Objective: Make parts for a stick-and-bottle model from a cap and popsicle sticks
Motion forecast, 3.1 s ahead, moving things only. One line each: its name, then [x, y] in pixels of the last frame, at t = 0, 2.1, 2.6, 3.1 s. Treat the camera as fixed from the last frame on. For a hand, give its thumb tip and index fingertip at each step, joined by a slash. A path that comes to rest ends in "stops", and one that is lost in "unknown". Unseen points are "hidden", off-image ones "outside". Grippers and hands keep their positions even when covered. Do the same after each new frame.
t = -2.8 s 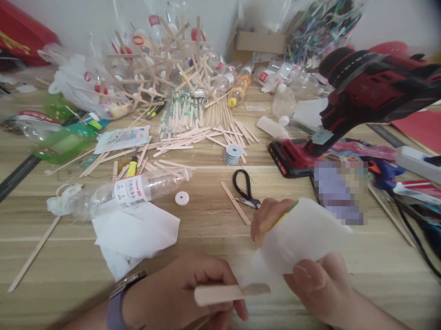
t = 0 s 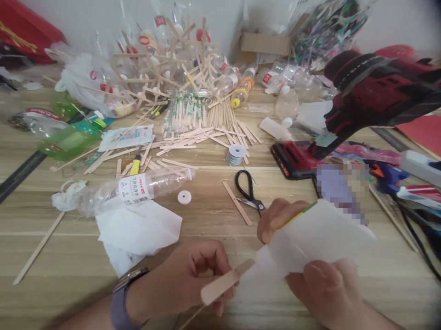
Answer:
right hand: [294, 269]/[266, 251] [308, 253]/[268, 233] [302, 257]/[267, 246] [291, 256]/[268, 249]

